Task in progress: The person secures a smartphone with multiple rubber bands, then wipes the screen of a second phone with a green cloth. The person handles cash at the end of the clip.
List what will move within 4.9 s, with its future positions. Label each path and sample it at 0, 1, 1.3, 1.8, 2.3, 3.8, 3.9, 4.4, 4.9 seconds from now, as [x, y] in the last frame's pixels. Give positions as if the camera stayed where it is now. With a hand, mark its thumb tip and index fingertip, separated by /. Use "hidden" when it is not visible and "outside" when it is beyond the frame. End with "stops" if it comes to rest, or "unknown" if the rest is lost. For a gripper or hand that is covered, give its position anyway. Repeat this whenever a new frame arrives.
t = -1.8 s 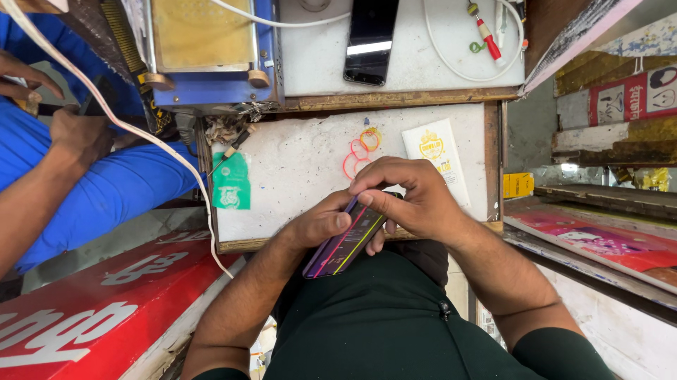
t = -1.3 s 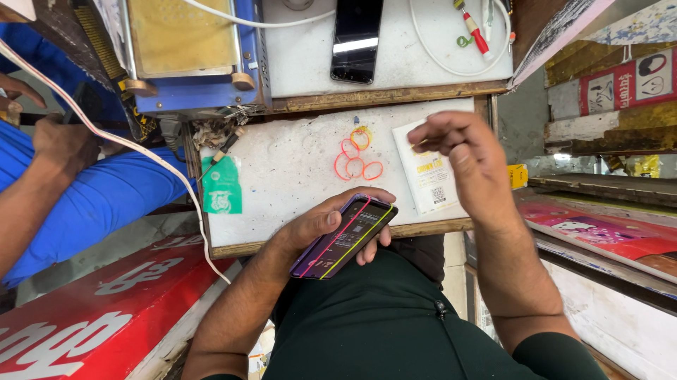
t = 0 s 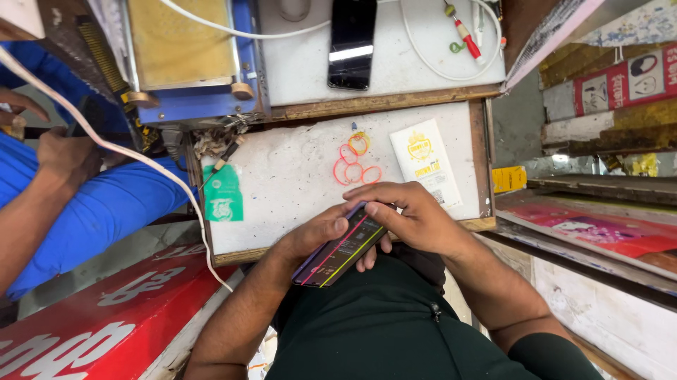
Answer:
purple smartphone: [341, 246] [340, 258] [340, 254] [344, 250] [344, 251] [318, 238] [320, 244] [338, 228] [352, 237]
pink rubber band: [334, 248] [333, 264] [338, 253] [349, 245] [361, 244] [310, 239] [310, 243] [330, 244] [349, 245]
orange rubber band: [353, 173] [353, 173] [353, 173] [353, 173] [353, 173] [358, 215] [360, 222] [358, 238] [362, 228]
left hand: [343, 223]/[389, 224] [361, 243]/[390, 240] [351, 236]/[386, 241] [341, 239]/[393, 229] [344, 262]/[384, 229] [309, 256]/[345, 207] [311, 259]/[357, 217] [357, 249]/[358, 205] [363, 272]/[372, 207]
right hand: [372, 207]/[354, 206] [367, 221]/[362, 218] [377, 223]/[362, 215] [394, 207]/[379, 209] [364, 253]/[359, 233] [366, 208]/[362, 212] [367, 216]/[367, 216] [401, 277]/[409, 245] [487, 151]/[415, 131]

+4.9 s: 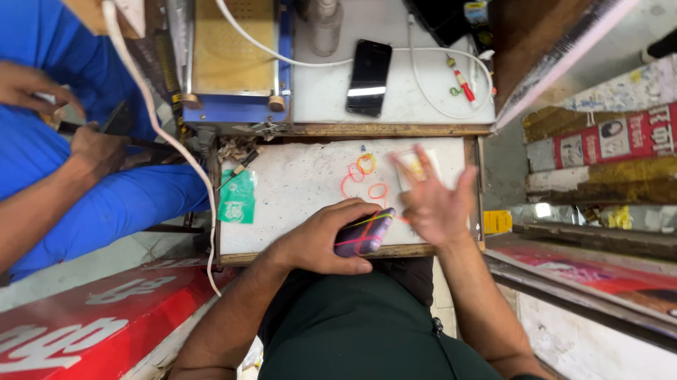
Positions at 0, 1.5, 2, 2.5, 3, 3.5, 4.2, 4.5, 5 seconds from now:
purple smartphone: [358, 234] [364, 210] [370, 216] [351, 246] [333, 218] [327, 211] [360, 236] [361, 223] [381, 229]
pink rubber band: [354, 242] hidden hidden hidden [322, 219] [322, 208] hidden hidden hidden
orange rubber band: [365, 232] [383, 210] [392, 217] [382, 239] [350, 192] [338, 188] [376, 230] [385, 228] [398, 227]
orange rubber band: [378, 191] [378, 191] [378, 191] [378, 191] [378, 191] [379, 183] [409, 219] [376, 243] [383, 222]
left hand: [365, 268]/[378, 209] [373, 229]/[371, 177] [382, 240]/[376, 194] [383, 256]/[383, 246] [349, 203]/[363, 196] [329, 210]/[351, 197] [360, 273]/[382, 235] [371, 246]/[383, 217] [379, 247]/[382, 204]
right hand: [479, 170]/[417, 151] [423, 158]/[396, 177] [394, 151]/[388, 188] [390, 197]/[385, 225] [407, 148]/[385, 169] [384, 191]/[386, 187] [470, 203]/[442, 210] [400, 268]/[397, 254] [458, 190]/[395, 161]

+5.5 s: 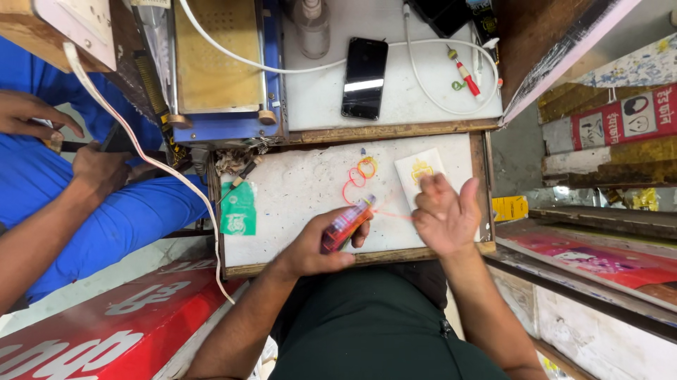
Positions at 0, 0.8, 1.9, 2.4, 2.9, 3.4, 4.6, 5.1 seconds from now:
purple smartphone: [347, 224] [345, 242] [312, 216] [292, 219] [323, 215] [336, 225] [359, 222] [381, 249]
pink rubber band: hidden [337, 240] [311, 202] [299, 212] [334, 212] [351, 223] hidden hidden
orange rubber band: [381, 230] [351, 210] [351, 223] [320, 248] [335, 249] [347, 263] hidden hidden
orange rubber band: [387, 214] [347, 229] [333, 220] [305, 233] [331, 234] [342, 249] hidden hidden
pink rubber band: hidden hidden hidden hidden hidden [365, 183] [389, 229] [392, 249]
yellow rubber band: [367, 167] [367, 167] [367, 167] [367, 167] [373, 176] [381, 189] stops
left hand: [352, 265]/[369, 215] [343, 252]/[372, 221] [306, 226]/[291, 175] [276, 207]/[300, 178] [328, 213]/[347, 185] [326, 226]/[366, 205] [380, 242]/[377, 203] [391, 280]/[398, 224]
right hand: [478, 180]/[438, 184] [392, 228]/[378, 216] [342, 238]/[333, 216] [373, 173]/[378, 163] [384, 173]/[385, 168] [386, 193]/[389, 186] [414, 278]/[408, 263] [485, 209]/[431, 166]

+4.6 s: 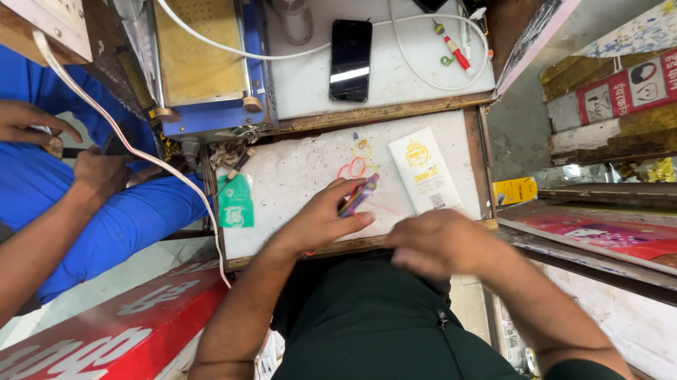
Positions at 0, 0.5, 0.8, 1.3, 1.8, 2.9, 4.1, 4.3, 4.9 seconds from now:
purple smartphone: [352, 203] [376, 229] [347, 220] [370, 200] [374, 217] [340, 236] [294, 208] [296, 210] [299, 211]
orange rubber band: hidden hidden [323, 257] [323, 231] [322, 209] [324, 261] [305, 247] [307, 249] [311, 252]
orange rubber band: hidden hidden hidden hidden hidden [333, 250] [300, 229] [302, 231] [305, 233]
pink rubber band: [383, 208] [385, 227] [388, 197] [377, 197] [394, 214] hidden [287, 174] stops
yellow rubber band: [372, 169] [372, 169] [372, 169] [372, 169] [372, 169] [372, 169] [372, 169] [372, 169] [372, 194]
left hand: [374, 221]/[370, 184] [387, 258]/[392, 202] [363, 237]/[385, 202] [381, 225]/[372, 176] [395, 233]/[380, 185] [371, 235]/[382, 242] [256, 206]/[315, 182] [255, 207]/[318, 187] [251, 204]/[319, 182]
right hand: [411, 256]/[404, 241] [476, 178]/[422, 140] [436, 211]/[439, 213] [401, 265]/[391, 234] [426, 169]/[401, 186] [345, 193]/[362, 207] [384, 179]/[384, 172] [371, 184]/[372, 173] [372, 202]/[373, 200]

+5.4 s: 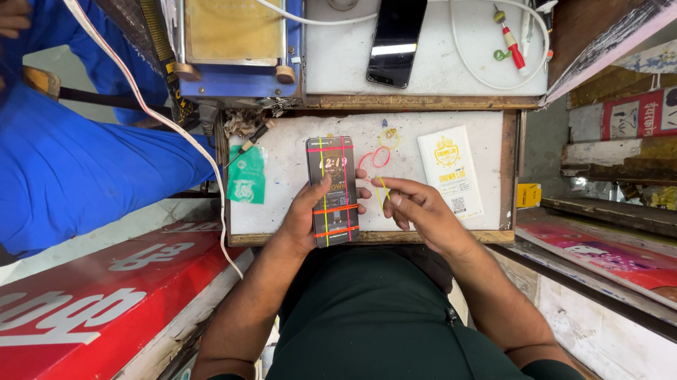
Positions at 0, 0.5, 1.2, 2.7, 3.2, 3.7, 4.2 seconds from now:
purple smartphone: [332, 191] [336, 201] [340, 206] [380, 190] [396, 242] [382, 202] [365, 224]
pink rubber band: [346, 190] [352, 199] [355, 205] hidden hidden hidden [378, 227]
orange rubber band: [337, 231] [338, 242] [337, 247] hidden hidden hidden [357, 270]
orange rubber band: [335, 209] [346, 222] [340, 227] hidden hidden hidden [357, 248]
pink rubber band: [329, 149] [337, 164] [342, 171] [394, 179] [410, 243] [400, 185] [372, 181]
yellow rubber band: [383, 196] [386, 192] [388, 198] [378, 207] [390, 235] [383, 200] [367, 206]
left hand: [322, 177]/[356, 173] [335, 216]/[363, 182] [327, 209]/[373, 193] [380, 216]/[373, 176] [383, 261]/[406, 211] [385, 231]/[401, 193] [342, 207]/[395, 216]
right hand: [393, 200]/[377, 185] [389, 207]/[376, 180] [415, 222]/[379, 181] [407, 270]/[396, 228] [522, 164]/[435, 146] [414, 232]/[408, 208] [428, 216]/[402, 210]

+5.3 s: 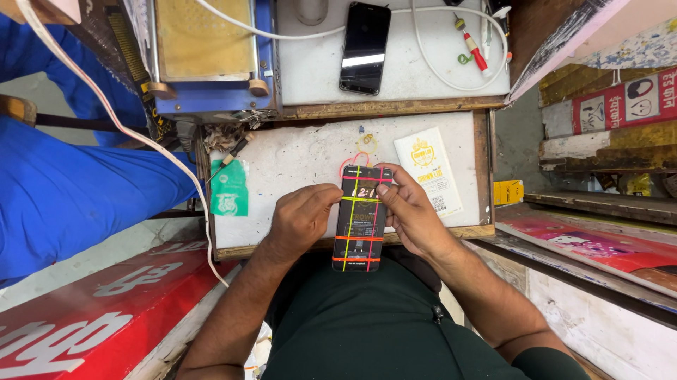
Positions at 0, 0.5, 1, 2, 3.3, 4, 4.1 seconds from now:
purple smartphone: [361, 218] [362, 189] [355, 194] [338, 200] [357, 167] [393, 169] [391, 172]
pink rubber band: [376, 218] [375, 190] [362, 195] [324, 197] [343, 170] [384, 167] [383, 170]
orange rubber band: [357, 260] [339, 228] [339, 231] [316, 246] [372, 216] stops
orange rubber band: [359, 239] [349, 213] [349, 218] [326, 225] [367, 193] [384, 195] [382, 198]
pink rubber band: [367, 178] [373, 161] [363, 160] [354, 159] [347, 122] [409, 124] [408, 127]
yellow rubber band: [361, 199] [363, 179] [358, 182] [345, 182] [353, 149] [400, 149] [398, 152]
left hand: [336, 195]/[337, 190] [363, 224]/[333, 173] [366, 234]/[337, 169] [291, 204]/[362, 208] [324, 182]/[355, 168] [348, 188]/[362, 180] [348, 196]/[360, 188]
right hand: [382, 187]/[371, 172] [388, 176]/[379, 154] [381, 195]/[381, 162] [380, 204]/[377, 191] [436, 190]/[400, 183] [416, 161]/[391, 144] [415, 164]/[389, 146]

